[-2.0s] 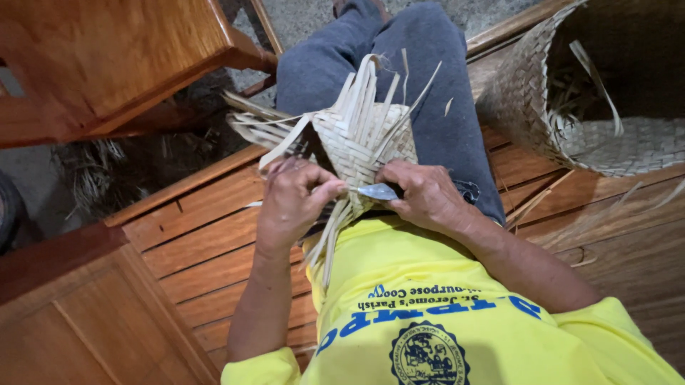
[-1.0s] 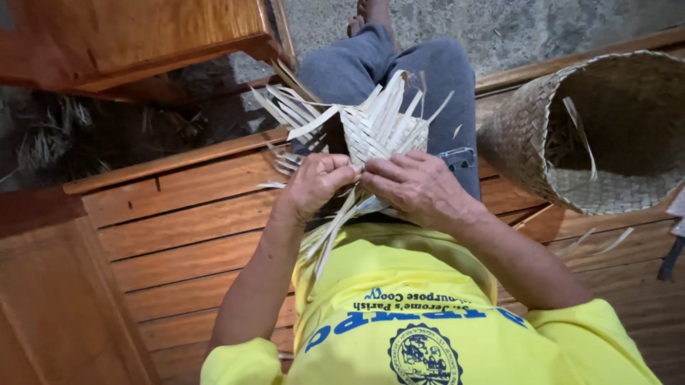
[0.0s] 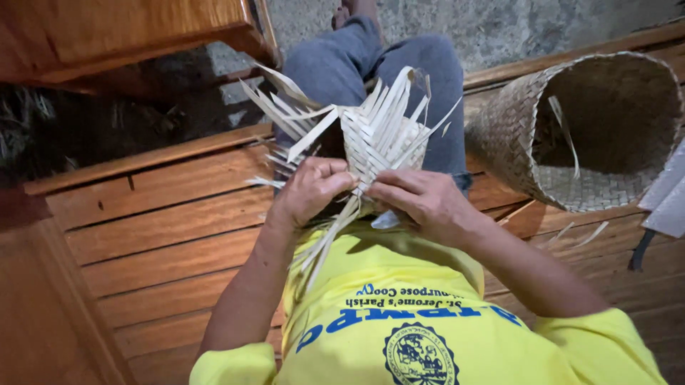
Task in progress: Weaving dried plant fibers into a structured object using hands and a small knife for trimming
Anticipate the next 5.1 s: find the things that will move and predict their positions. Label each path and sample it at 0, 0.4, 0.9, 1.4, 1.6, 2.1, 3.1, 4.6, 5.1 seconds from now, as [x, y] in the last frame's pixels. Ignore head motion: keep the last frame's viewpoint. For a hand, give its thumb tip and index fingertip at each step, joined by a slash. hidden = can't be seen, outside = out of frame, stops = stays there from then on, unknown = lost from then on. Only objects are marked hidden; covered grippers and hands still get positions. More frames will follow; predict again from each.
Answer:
small unfinished woven basket: [369, 144] [364, 148] [360, 156] [366, 154] [369, 151] [379, 147] [363, 149] [365, 148] [374, 148]
small knife with dark handle: [389, 219] [375, 230] [413, 254] [406, 221] [394, 216] [414, 216] [383, 178] stops
left hand: [352, 182]/[344, 194] [354, 183]/[335, 198] [341, 174]/[337, 192] [360, 207]/[352, 212] [359, 201]/[355, 198] [366, 194]/[372, 172] [339, 159]/[330, 141] [361, 169]/[342, 165] [358, 176]/[367, 172]
right hand: [382, 203]/[374, 191] [366, 239]/[361, 199] [410, 241]/[400, 225] [398, 229]/[389, 208] [385, 230]/[381, 208] [394, 221]/[388, 218] [374, 185]/[372, 170] [372, 183]/[386, 176] [374, 184]/[388, 177]

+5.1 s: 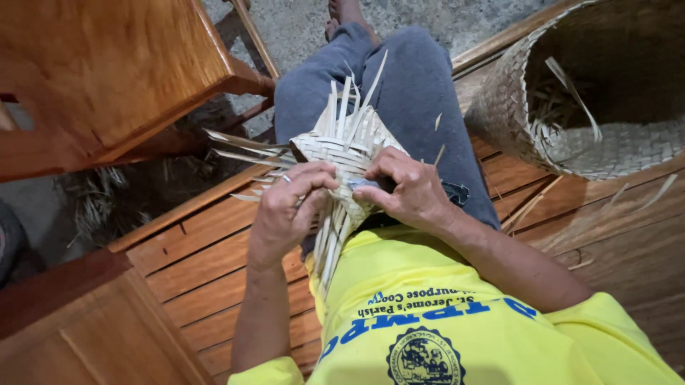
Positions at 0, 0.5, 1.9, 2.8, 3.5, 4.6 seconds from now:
left hand: [327, 191]/[337, 186] [328, 179]/[322, 181] [324, 176]/[317, 183] [332, 177]/[321, 184] [334, 177]/[321, 180] [346, 173]/[336, 176]

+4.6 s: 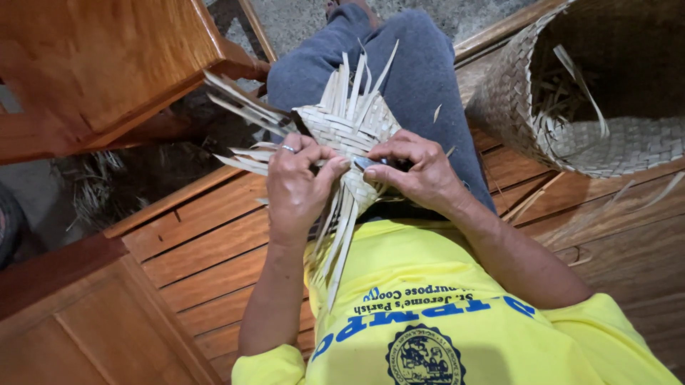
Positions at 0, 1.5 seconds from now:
small knife with dark handle: [367, 164] [420, 133]
left hand: [347, 162]/[337, 165] [345, 173]/[309, 125]
right hand: [368, 175]/[369, 158] [350, 171]/[357, 168]

